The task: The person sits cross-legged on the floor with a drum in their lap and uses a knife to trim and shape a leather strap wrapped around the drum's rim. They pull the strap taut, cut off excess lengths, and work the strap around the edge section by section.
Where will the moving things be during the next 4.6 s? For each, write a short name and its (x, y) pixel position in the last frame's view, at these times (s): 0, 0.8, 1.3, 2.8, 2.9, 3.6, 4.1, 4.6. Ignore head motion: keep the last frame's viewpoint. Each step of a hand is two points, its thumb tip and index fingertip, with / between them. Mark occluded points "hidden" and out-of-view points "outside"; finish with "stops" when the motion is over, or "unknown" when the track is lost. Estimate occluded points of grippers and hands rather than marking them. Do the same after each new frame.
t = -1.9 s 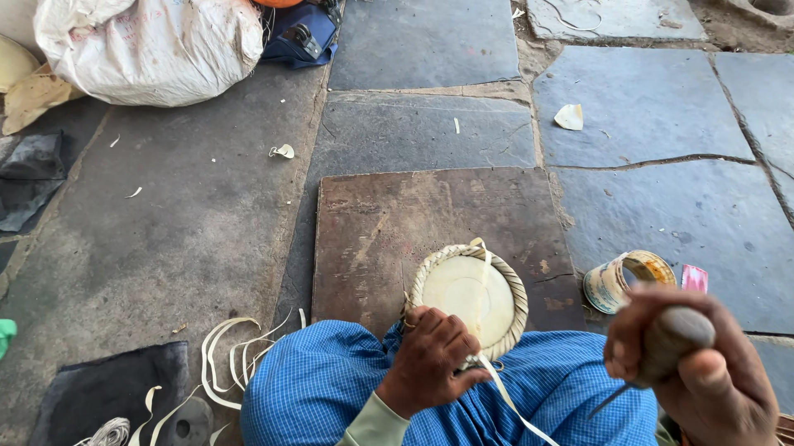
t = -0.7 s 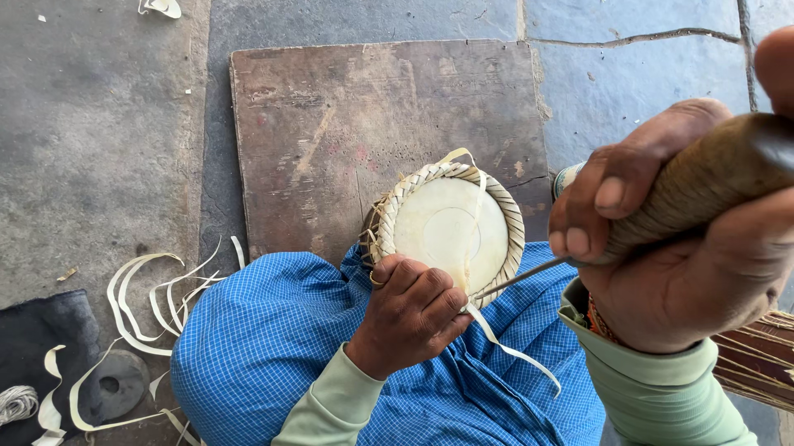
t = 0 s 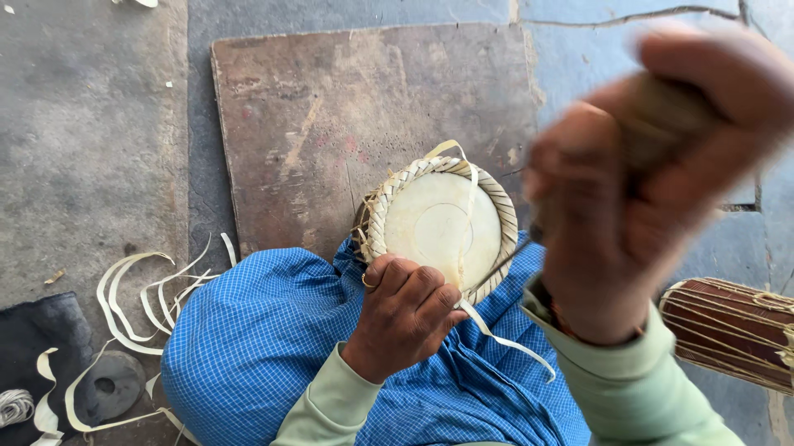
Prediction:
wooden-handled metal awl: (583, 186) (647, 303) (645, 360) (495, 377) (511, 380) (526, 403) stops
long cream leather strap: (473, 180) (473, 180) (473, 180) (508, 188) (578, 210) (624, 301) (543, 290) (495, 319)
left hand: (466, 315)/(456, 296) (459, 328)/(448, 308) (458, 323)/(444, 305) (453, 210)/(457, 198) (467, 240)/(483, 235) (479, 292)/(482, 286) (467, 291)/(450, 276) (478, 329)/(479, 307)
right hand: (584, 125)/(654, 97) (658, 262)/(654, 240) (688, 389)/(641, 340) (493, 347)/(466, 323) (515, 314)/(479, 309) (485, 301)/(468, 306) (511, 303)/(493, 302) (486, 330)/(471, 325)

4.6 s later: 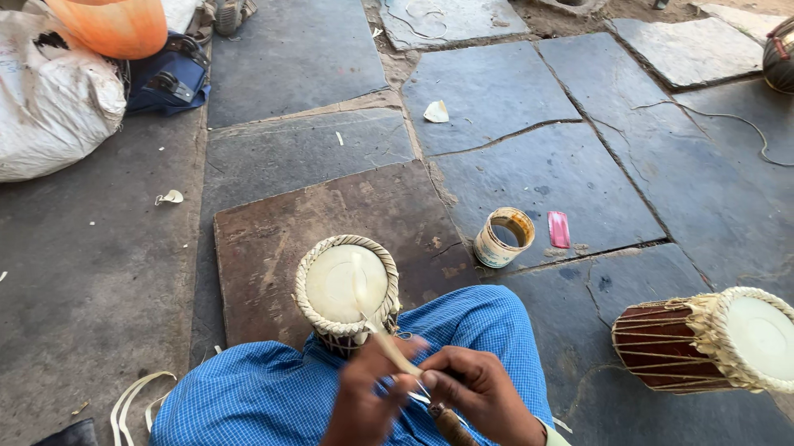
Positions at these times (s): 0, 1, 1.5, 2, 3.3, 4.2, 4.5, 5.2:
wooden-handled metal awl: (440, 414) (440, 414) (440, 414) (440, 414) (440, 410) (438, 416) (580, 389) hidden
long cream leather strap: (378, 332) (374, 276) (332, 228) (341, 213) (356, 222) (384, 220) (379, 225) (383, 237)
left hand: (403, 367)/(410, 355) (413, 375)/(405, 385) (351, 335)/(339, 351) (356, 314)/(346, 321) (363, 318)/(357, 323) (379, 319)/(367, 320) (369, 327)/(362, 326) (371, 338)/(367, 338)
right hand: (424, 378)/(417, 379) (415, 382)/(421, 398) (555, 348)/(553, 312) (454, 437)/(445, 364) (451, 430)/(428, 405) (441, 445)/(429, 414) (575, 410)/(560, 399) (387, 352)/(388, 366)

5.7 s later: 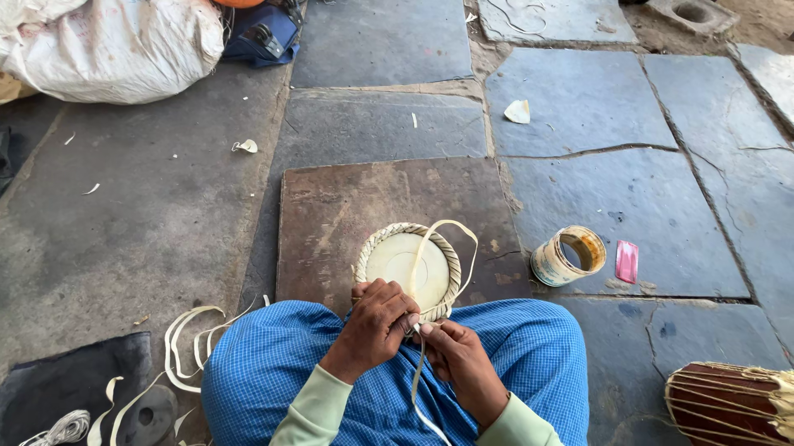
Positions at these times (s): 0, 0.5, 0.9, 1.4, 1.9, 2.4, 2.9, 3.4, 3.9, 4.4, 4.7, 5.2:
wooden-handled metal awl: hidden outside outside outside outside outside hidden hidden hidden (464, 354) (493, 339) (505, 339)
small dark drum with braided rim: (407, 275) (408, 276) (408, 275) (408, 277) (411, 280) (411, 278) (397, 275) (410, 271) (368, 263) (377, 254) (403, 256) (403, 256)
long cream leather strap: (459, 225) (446, 221) (568, 370) (476, 364) (485, 404) (488, 422) (417, 337) (528, 165) (456, 268) stops
short cream leather strap: (416, 394) (416, 394) (416, 394) (416, 394) (416, 394) (416, 394) (413, 331) (436, 210) (425, 196) (435, 154) (388, 146) (390, 152)
left hand: (418, 316)/(414, 317) (415, 318)/(414, 318) (416, 314)/(412, 311) (402, 337)/(412, 309) (418, 349)/(412, 330) (414, 339)/(411, 326) (403, 321)/(401, 311) (427, 280)/(412, 285) (361, 267)/(345, 261) (378, 239)/(358, 243) (407, 226)/(392, 237) (413, 245)/(407, 235)
right hand: (428, 323)/(422, 342) (433, 329)/(426, 344) (623, 333)/(618, 339) (452, 349)/(451, 338) (458, 354)/(449, 373) (431, 353)/(432, 349) (418, 338)/(415, 351) (608, 223)/(564, 210) outside (479, 402)/(475, 362) (496, 374)/(498, 334) (510, 380)/(515, 336)

